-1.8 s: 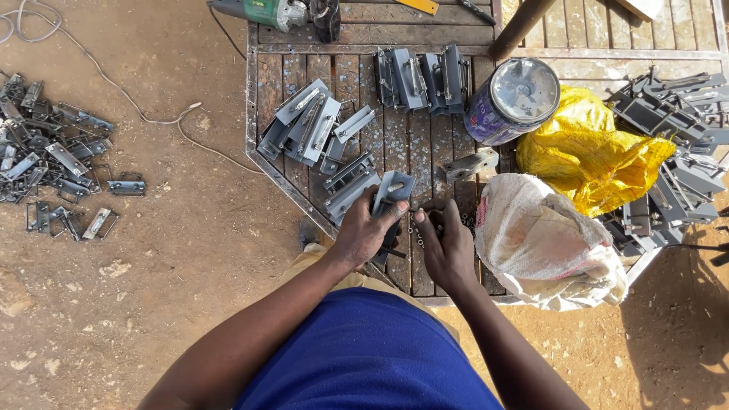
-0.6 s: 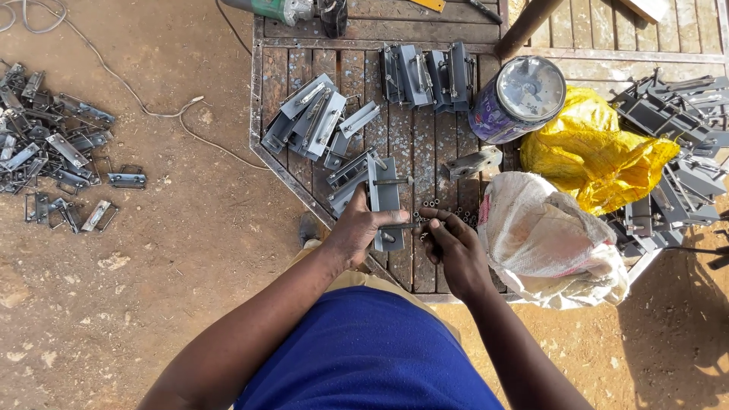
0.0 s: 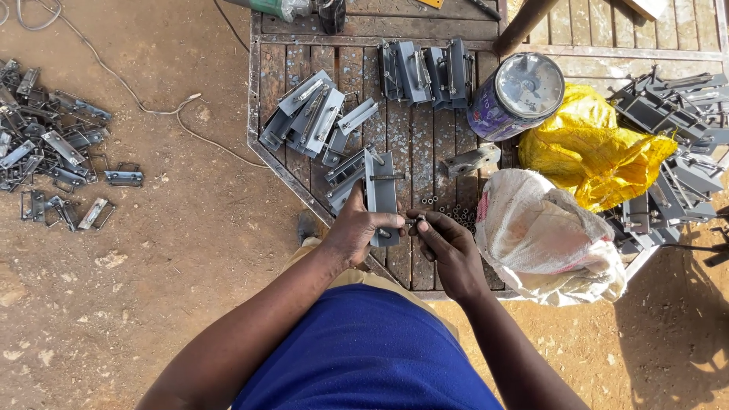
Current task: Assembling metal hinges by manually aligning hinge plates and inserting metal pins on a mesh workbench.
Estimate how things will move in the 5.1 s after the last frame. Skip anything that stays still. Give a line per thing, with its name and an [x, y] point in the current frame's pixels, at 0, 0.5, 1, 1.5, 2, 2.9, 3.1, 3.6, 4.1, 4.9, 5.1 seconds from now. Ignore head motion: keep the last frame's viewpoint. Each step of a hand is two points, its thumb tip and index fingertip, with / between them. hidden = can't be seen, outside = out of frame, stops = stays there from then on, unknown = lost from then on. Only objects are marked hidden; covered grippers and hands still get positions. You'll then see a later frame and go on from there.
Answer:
gray metal hinge bracket with bolts: [380, 198] [381, 200] [387, 195] [395, 190] [395, 194] [395, 202] [393, 203] [391, 203] [402, 198] [389, 198] [399, 209]
small steel nut: [419, 219] [415, 223] [414, 226] [420, 224] [421, 226] hidden hidden hidden [421, 235] [412, 226] hidden
left hand: [400, 221]/[383, 178] [399, 222]/[385, 184] [401, 225]/[375, 166] [404, 225]/[392, 168] [406, 227]/[394, 173] [406, 229]/[397, 185] [406, 229]/[394, 177] [405, 222]/[398, 189] [408, 225]/[396, 175] [377, 176]/[397, 186] [388, 181]/[396, 174]
right hand: [420, 226]/[410, 215] [412, 233]/[416, 227] [416, 224]/[416, 231] [434, 217]/[418, 237] [419, 232]/[424, 234] [422, 229]/[422, 243] [424, 226]/[422, 243] [416, 237]/[425, 240] [432, 217]/[419, 247] [447, 223]/[433, 214] [456, 210]/[448, 212]

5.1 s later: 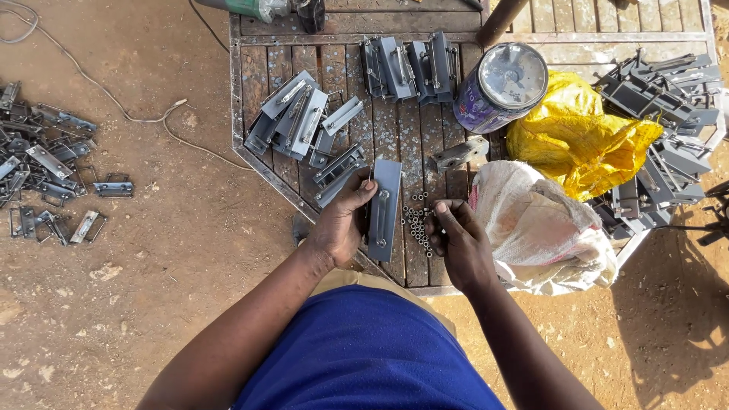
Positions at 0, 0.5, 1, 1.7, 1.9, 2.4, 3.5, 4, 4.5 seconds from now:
gray metal hinge bracket with bolts: [384, 210] [382, 223] [385, 231] [389, 236] [388, 233] [392, 235] [402, 238] [407, 245] [373, 216]
left hand: [371, 182]/[379, 175] [367, 180]/[378, 188] [365, 184]/[385, 192] [375, 191]/[389, 196] [372, 187]/[388, 194] [385, 190]/[399, 202] [387, 191]/[410, 197] [393, 197]/[419, 203] [375, 191]/[377, 191]
right hand: [442, 207]/[435, 210] [424, 206]/[425, 197] [416, 206]/[419, 197] [435, 190]/[415, 218] [423, 206]/[420, 209] [431, 194]/[425, 211] [438, 212]/[436, 224] [444, 205]/[422, 219] [431, 228]/[420, 215]

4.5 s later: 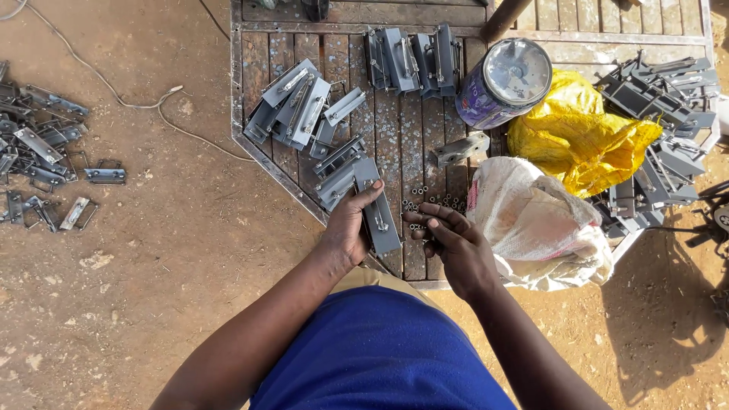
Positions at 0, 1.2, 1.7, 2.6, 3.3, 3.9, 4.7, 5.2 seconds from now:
gray metal hinge bracket with bolts: [376, 207] [348, 194] [381, 194] [403, 188] [409, 192] [416, 184] [443, 190] [426, 157]
left hand: [379, 182]/[380, 183] [351, 169]/[356, 161] [389, 170]/[392, 168] [411, 164]/[408, 152] [418, 169]/[413, 156] [424, 162]/[417, 151] [450, 173]/[443, 163] [417, 135]/[418, 120]
right hand: [434, 221]/[423, 207] [366, 246]/[364, 229] [396, 243]/[396, 242] [433, 230]/[427, 239] [430, 217]/[422, 242] [447, 226]/[442, 234] [471, 218]/[467, 237] [435, 168]/[446, 142]

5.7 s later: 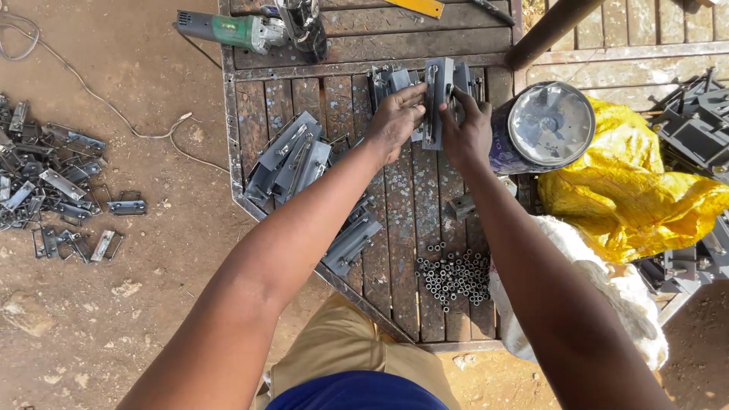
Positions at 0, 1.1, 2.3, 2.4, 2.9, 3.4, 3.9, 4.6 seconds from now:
gray metal hinge bracket with bolts: [352, 241] [372, 228] [372, 305] [377, 307] [388, 309] [398, 327] [405, 325] [397, 328]
small steel nut: hidden hidden hidden hidden hidden [449, 305] [443, 301] [437, 314]
left hand: [425, 106]/[428, 81] [369, 250]/[359, 215] [379, 316]/[365, 289] [383, 315]/[375, 286] [398, 288]/[400, 289] [411, 305]/[416, 303] [421, 309]/[426, 306] [413, 307]/[416, 312]
right hand: [444, 106]/[456, 93] [435, 284]/[447, 267] [443, 251]/[447, 244] [456, 249]/[458, 241] [454, 281]/[445, 270] [452, 311]/[441, 293] [452, 303]/[443, 294] [436, 329]/[437, 314]

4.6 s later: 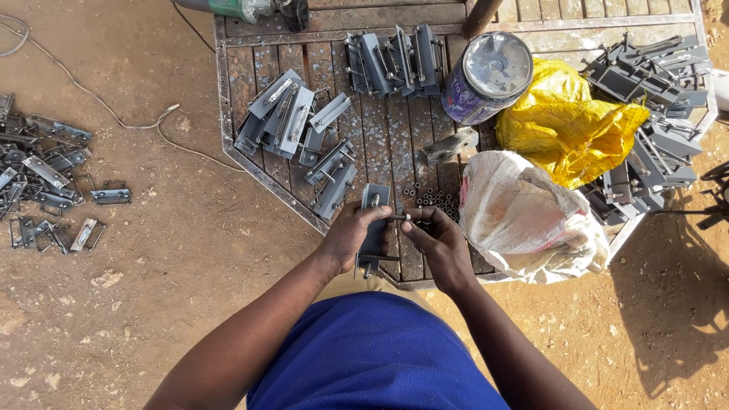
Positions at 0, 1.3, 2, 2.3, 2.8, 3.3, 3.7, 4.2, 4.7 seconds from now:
gray metal hinge bracket with bolts: [374, 225] [384, 221] [387, 226] [394, 227] [403, 230] [404, 239] [398, 234] [377, 225] [337, 213]
small steel nut: [408, 216] [419, 217] [421, 218] [429, 221] [432, 225] [436, 233] [429, 216] [404, 204] [364, 192]
small steel nut: hidden hidden hidden hidden hidden hidden hidden [420, 231] [383, 233]
left hand: [387, 210]/[391, 217] [399, 207]/[401, 211] [402, 209]/[405, 214] [408, 211]/[411, 215] [418, 216]/[420, 217] [416, 222]/[417, 223] [411, 211]/[413, 211] [395, 240]/[373, 194] [351, 228]/[345, 187]
right hand: [407, 227]/[409, 218] [434, 211]/[422, 237] [422, 224]/[428, 227] [436, 212]/[430, 235] [435, 234]/[435, 228] [444, 241]/[443, 236] [449, 236]/[428, 227] [425, 232]/[417, 226] [388, 233]/[379, 228]

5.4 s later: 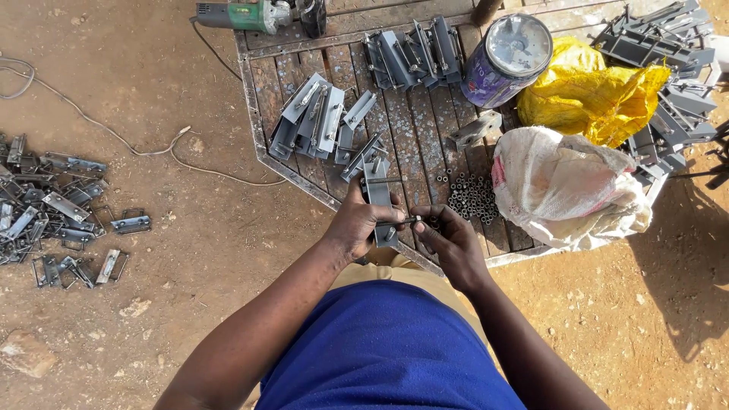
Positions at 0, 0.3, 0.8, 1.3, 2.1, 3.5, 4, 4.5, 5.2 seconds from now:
gray metal hinge bracket with bolts: [379, 202] [387, 196] [407, 190] [415, 182] [421, 179] [427, 174] [428, 168] [425, 205] [430, 209]
small steel nut: [404, 179] [415, 177] [437, 169] [443, 159] [450, 158] [459, 154] [462, 154] hidden hidden
small steel nut: [418, 219] [422, 220] [440, 217] [449, 206] [447, 202] [451, 202] [449, 197] hidden hidden
left hand: [398, 215]/[379, 172] [406, 214]/[385, 162] [426, 207]/[408, 158] [434, 196]/[414, 150] [438, 188]/[424, 151] [443, 185]/[427, 140] [417, 136]/[437, 132] [407, 153]/[414, 159] [414, 159]/[429, 174]
right hand: [418, 226]/[414, 213] [425, 213]/[420, 232] [443, 202]/[442, 228] [456, 193]/[444, 219] [451, 187]/[442, 215] [463, 183]/[453, 217] [467, 195]/[451, 205] [487, 182]/[473, 173] [464, 187]/[470, 186]

